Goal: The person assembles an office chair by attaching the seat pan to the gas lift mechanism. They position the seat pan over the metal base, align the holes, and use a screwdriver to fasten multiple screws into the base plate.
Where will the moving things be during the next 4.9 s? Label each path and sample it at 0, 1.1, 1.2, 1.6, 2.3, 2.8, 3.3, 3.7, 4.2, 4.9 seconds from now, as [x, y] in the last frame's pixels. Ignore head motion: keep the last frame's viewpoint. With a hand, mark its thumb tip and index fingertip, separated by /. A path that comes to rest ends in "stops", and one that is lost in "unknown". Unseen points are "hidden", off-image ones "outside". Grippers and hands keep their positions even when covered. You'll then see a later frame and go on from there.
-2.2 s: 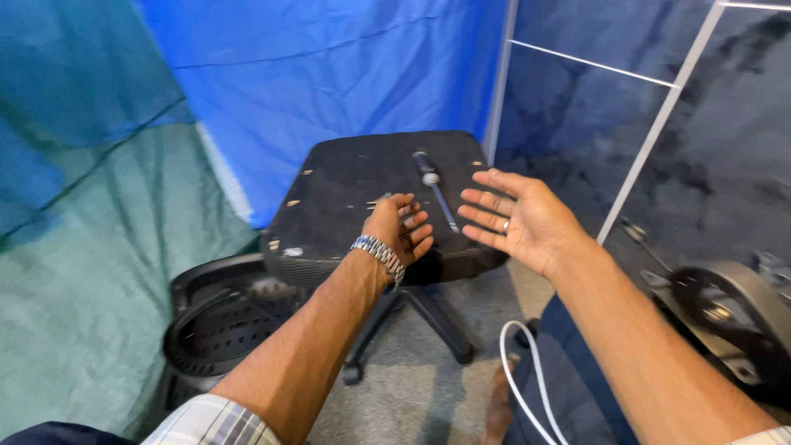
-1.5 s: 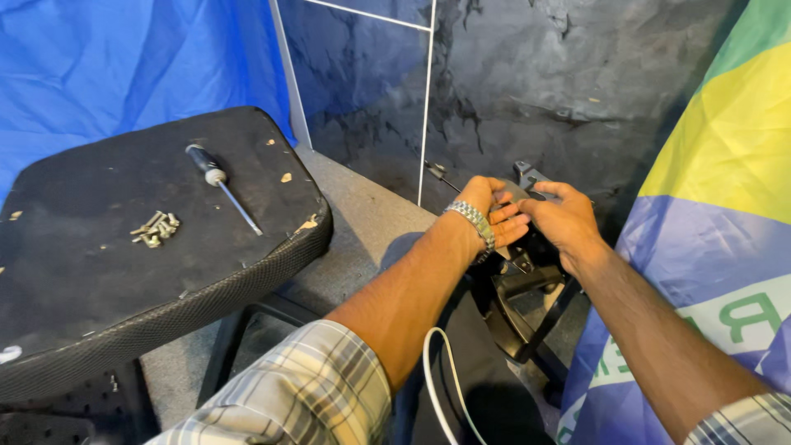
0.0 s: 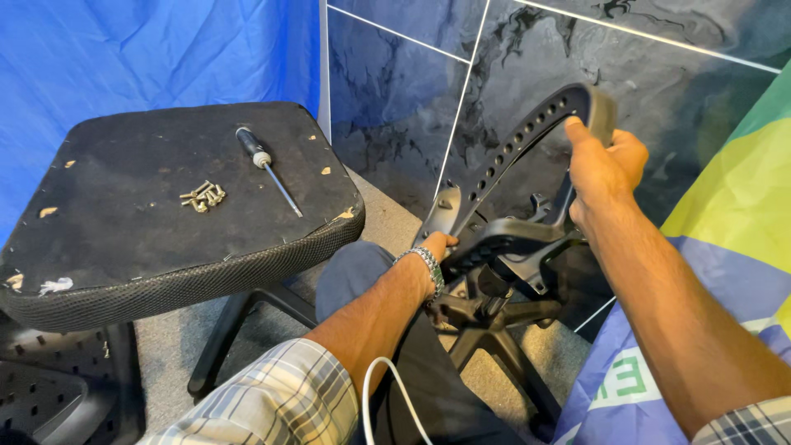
black perforated plastic armrest: [519, 185] [404, 159] [367, 156] [226, 180] outside outside outside outside outside outside
left hand: [455, 237]/[460, 248] [309, 136]/[272, 109] [271, 142]/[228, 109] [151, 189]/[113, 173] outside outside outside outside outside outside
right hand: [573, 121]/[578, 135] [521, 190]/[501, 183] [489, 190]/[471, 179] [386, 188]/[373, 173] outside outside [8, 378]/[21, 377] [89, 379]/[86, 381] [86, 360]/[84, 364] [69, 350]/[102, 363]

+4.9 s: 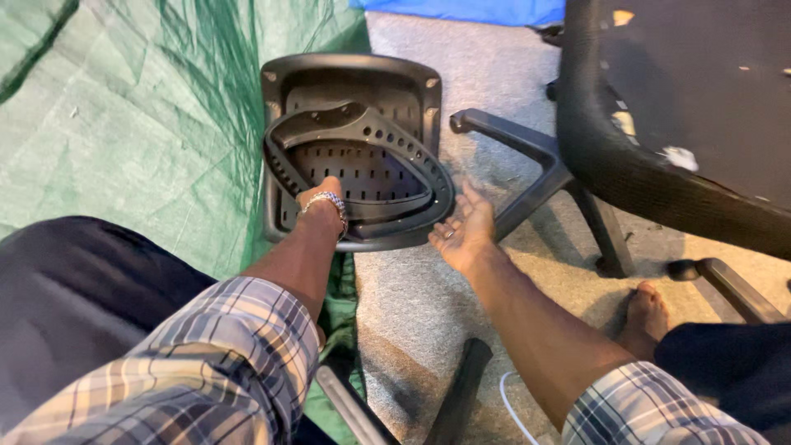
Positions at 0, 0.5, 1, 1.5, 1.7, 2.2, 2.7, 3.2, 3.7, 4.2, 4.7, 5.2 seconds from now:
black perforated plastic armrest: [361, 171] outside stops
left hand: [335, 182]/[317, 202] [403, 205]/[361, 213] [496, 233]/[476, 245] [565, 257]/[558, 268] [630, 270]/[628, 284] [752, 334]/[769, 342] outside outside outside outside outside outside
right hand: [467, 181]/[457, 197] [444, 238]/[437, 249] [562, 332]/[536, 332] [689, 368]/[633, 355] [741, 395]/[681, 383] outside outside outside outside outside outside outside

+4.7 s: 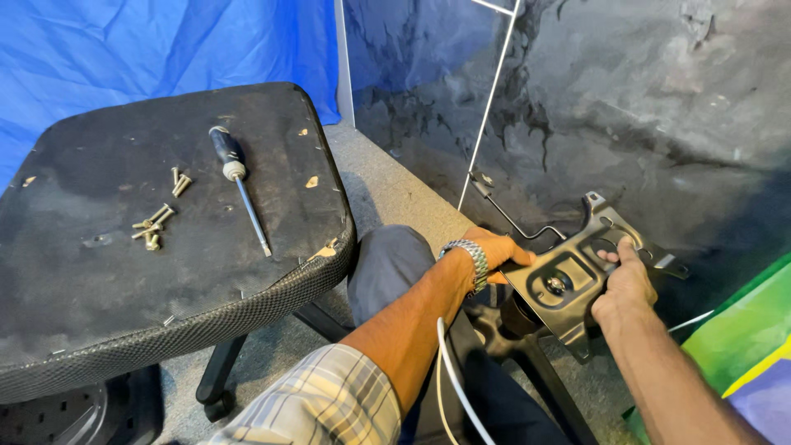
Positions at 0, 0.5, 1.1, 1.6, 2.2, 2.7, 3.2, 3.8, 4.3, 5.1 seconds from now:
chair base with gas lift and metal plate: [559, 282] [573, 251] [618, 248] [618, 187] [661, 45] [346, 29] [58, 109] [73, 167] [72, 176] [57, 180]
left hand: [534, 254]/[524, 259] [494, 196]/[503, 224] [544, 173]/[565, 197] [536, 120]/[550, 126] outside outside outside outside outside outside
right hand: [628, 240]/[617, 251] [668, 188]/[652, 195] [747, 77]/[720, 136] outside unknown

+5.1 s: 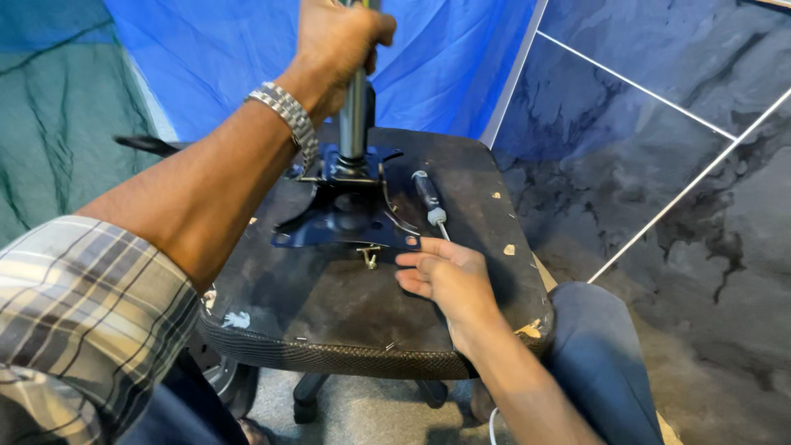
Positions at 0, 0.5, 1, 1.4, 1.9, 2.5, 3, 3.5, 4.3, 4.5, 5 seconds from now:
chair base with gas lift and metal plate: [352, 158] [344, 152] [351, 161] [378, 184] [386, 188] [380, 175] [380, 175] [374, 182] [378, 203] [379, 200] [381, 197]
black-handled screwdriver: [436, 216] [436, 216] [436, 216] [436, 216] [447, 229] [454, 209] [470, 213] [507, 215] [510, 210] [510, 218] [512, 205]
bunch of silver screws: [370, 256] [391, 262] [376, 300] [402, 326] [421, 348] stops
black padded seat pan: [377, 253] [377, 253] [377, 253] [377, 253] [377, 253] [377, 253] [382, 255] [386, 257] [401, 278] stops
left hand: [391, 34]/[373, 34] [371, 26]/[352, 28] [381, 29]/[362, 36] [419, 76]/[396, 60] [433, 84]/[392, 64] [359, 188]/[335, 147] [269, 234]/[276, 258] [258, 258]/[273, 283] [267, 274]/[288, 289] [261, 253]/[280, 267] [257, 251]/[282, 271]
right hand: [417, 256]/[405, 244] [348, 234]/[373, 195] [359, 299]/[355, 282] [374, 314]/[374, 303] [453, 249]/[456, 225] [457, 233]/[465, 216] [472, 230]/[479, 222] [510, 227]/[506, 238] [516, 225]/[512, 229] [515, 234]/[520, 234] [519, 224]/[522, 227]

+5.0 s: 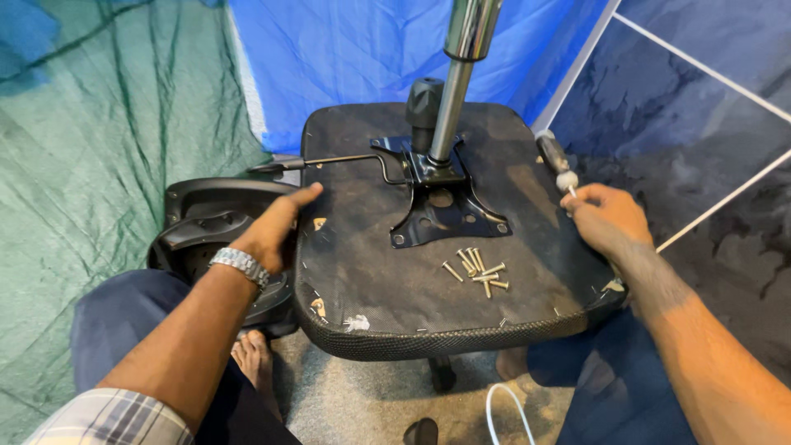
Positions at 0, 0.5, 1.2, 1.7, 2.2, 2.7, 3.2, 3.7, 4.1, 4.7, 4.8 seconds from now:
chair base with gas lift and metal plate: [439, 156] [437, 155] [434, 156] [439, 165] [435, 174] stops
black-handled screwdriver: [566, 180] [564, 203] [563, 198] [569, 206] [569, 215] [529, 193] [491, 194] [488, 193] [489, 192] [489, 200] [503, 197]
black padded seat pan: [447, 230] [440, 229] [446, 231] [453, 243] [441, 251] [445, 244] stops
left hand: [319, 188]/[335, 213] [321, 184]/[322, 205] [320, 188]/[300, 199] [320, 203]/[297, 208] [329, 202]/[304, 210] [415, 219]/[375, 194] [414, 217]/[392, 201] [416, 212]/[393, 191] [415, 214]/[396, 198] [407, 218]/[397, 223] [397, 217]/[391, 224]
right hand: [568, 203]/[569, 206] [564, 221]/[560, 227] [562, 215]/[560, 219] [569, 224]/[561, 228] [570, 235]/[564, 241] [531, 214]/[529, 211] [487, 223]/[490, 219] [487, 222]/[492, 219] [491, 222]/[492, 221] [492, 227]/[489, 226] [503, 230]/[496, 227]

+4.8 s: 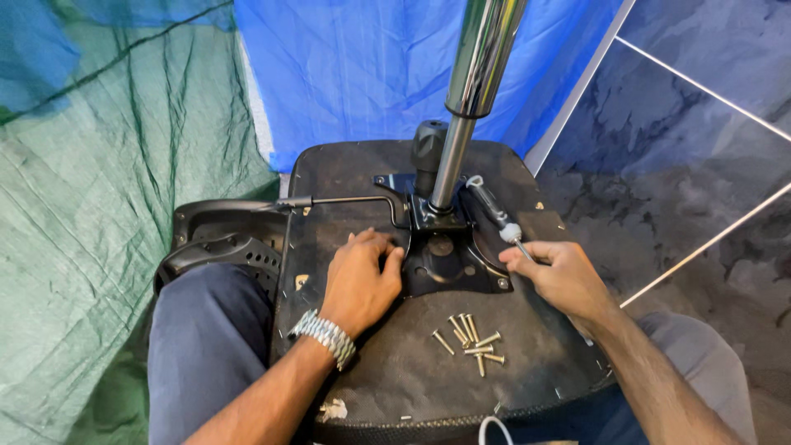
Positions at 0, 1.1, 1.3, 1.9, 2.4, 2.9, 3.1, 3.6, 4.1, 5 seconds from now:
left hand: [400, 254]/[394, 260] [396, 256]/[398, 252] [383, 255]/[395, 246] [397, 271]/[406, 258] stops

